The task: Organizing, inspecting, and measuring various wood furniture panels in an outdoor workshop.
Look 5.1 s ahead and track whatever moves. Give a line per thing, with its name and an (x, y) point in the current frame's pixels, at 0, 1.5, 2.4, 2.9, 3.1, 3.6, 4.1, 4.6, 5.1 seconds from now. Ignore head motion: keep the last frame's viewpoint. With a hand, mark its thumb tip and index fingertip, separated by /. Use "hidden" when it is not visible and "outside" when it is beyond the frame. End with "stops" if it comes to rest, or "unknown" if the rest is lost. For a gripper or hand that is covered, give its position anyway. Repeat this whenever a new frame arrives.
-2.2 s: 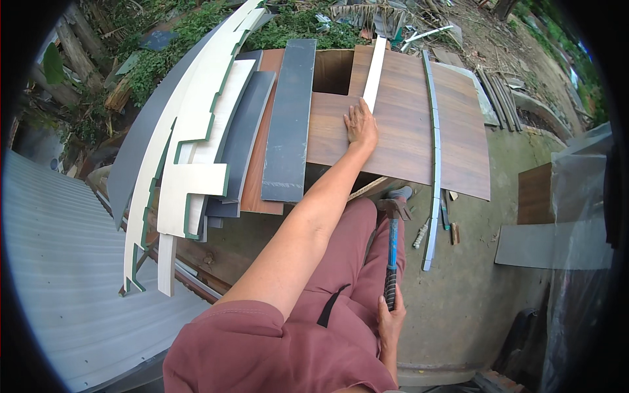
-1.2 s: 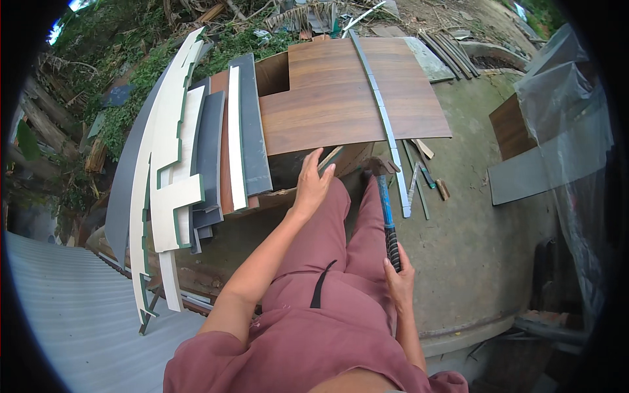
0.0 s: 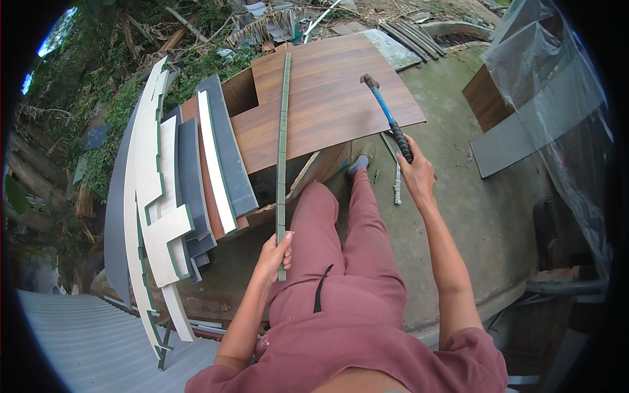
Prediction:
blue-handled claw hammer: (387, 115) (381, 97) stops
left hand: (290, 232)/(293, 235) (244, 208)/(288, 196) (265, 230)/(327, 226) (259, 239)/(335, 235) (268, 245)/(337, 231) (270, 249)/(338, 229) (267, 244)/(339, 230) (266, 237)/(338, 229) (266, 235)/(337, 230)
right hand: (399, 154)/(408, 137) (399, 235)/(401, 230) (326, 224)/(321, 226) (336, 225)/(329, 232) (335, 225)/(327, 231) (330, 234)/(325, 230) (327, 237)/(327, 231) (346, 216)/(331, 233) (328, 234)/(327, 228)

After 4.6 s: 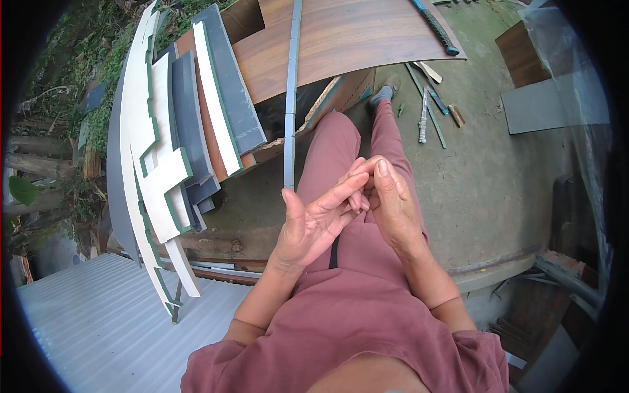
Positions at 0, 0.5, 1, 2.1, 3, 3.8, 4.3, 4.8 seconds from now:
left hand: (271, 188)/(366, 177) (272, 185)/(364, 177) (270, 185)/(355, 172) (278, 190)/(363, 176) (315, 220)/(360, 167) (315, 224)/(360, 162) (313, 224)/(363, 162) (306, 221)/(362, 161)
right hand: (379, 161)/(357, 182) (354, 183)/(352, 175) (354, 189)/(350, 171) (357, 180)/(351, 170) (361, 173)/(349, 172) stops

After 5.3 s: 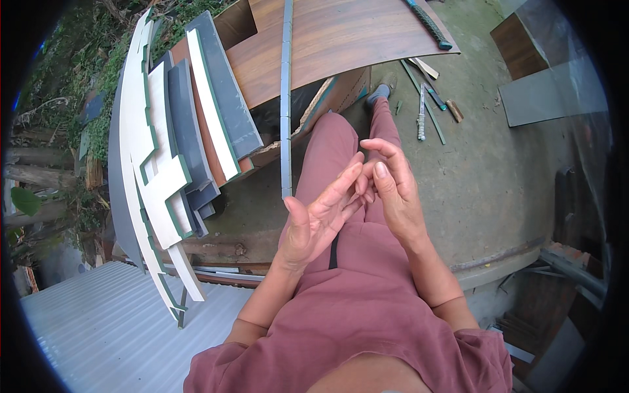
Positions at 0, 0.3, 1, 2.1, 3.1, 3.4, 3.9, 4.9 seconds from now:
right hand: (373, 166)/(361, 148) (371, 185)/(361, 167) (362, 194)/(346, 168) (359, 188)/(342, 155) (356, 167)/(339, 128) (350, 110)/(334, 65) (357, 87)/(351, 42) (329, 116)/(332, 65)

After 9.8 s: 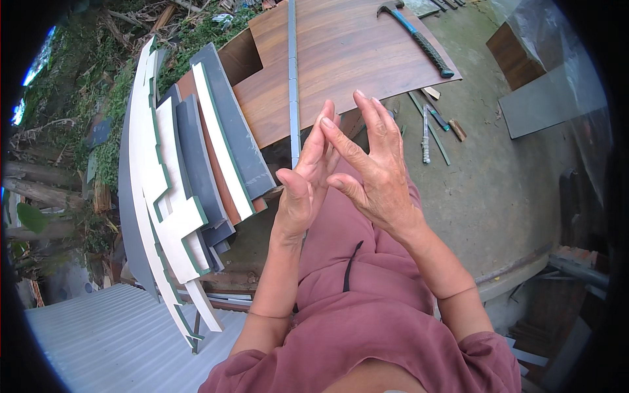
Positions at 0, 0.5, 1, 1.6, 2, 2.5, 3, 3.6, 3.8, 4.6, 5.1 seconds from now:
left hand: (265, 174)/(325, 106) (247, 161)/(340, 117) (263, 162)/(355, 144) (271, 169)/(364, 150) (284, 175)/(363, 142) (294, 182)/(360, 145) unknown
right hand: (322, 180)/(323, 124) (366, 126)/(351, 100) (356, 160)/(345, 143) (362, 163)/(351, 150) (367, 149)/(346, 145) (364, 143)/(346, 152) stops

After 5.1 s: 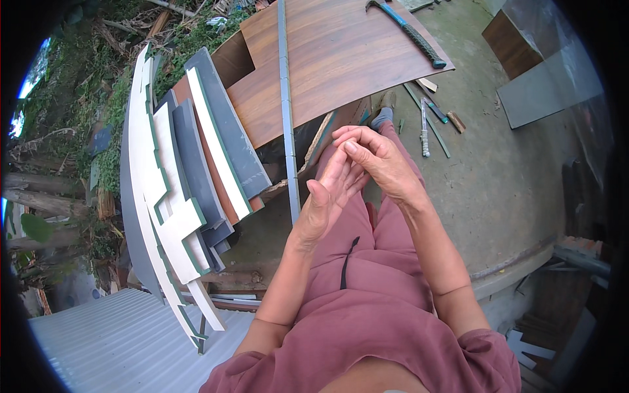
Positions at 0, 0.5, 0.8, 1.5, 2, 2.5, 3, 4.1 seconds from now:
left hand: (300, 183)/(350, 139) (278, 179)/(350, 145) (279, 187)/(351, 151) (288, 187)/(353, 149) (305, 186)/(349, 142) (313, 181)/(349, 142) (314, 172)/(346, 143) (326, 179)/(351, 145)
right hand: (351, 141)/(337, 146) (358, 141)/(338, 145) (347, 151)/(337, 155) (349, 151)/(343, 156) (344, 147)/(343, 149) stops

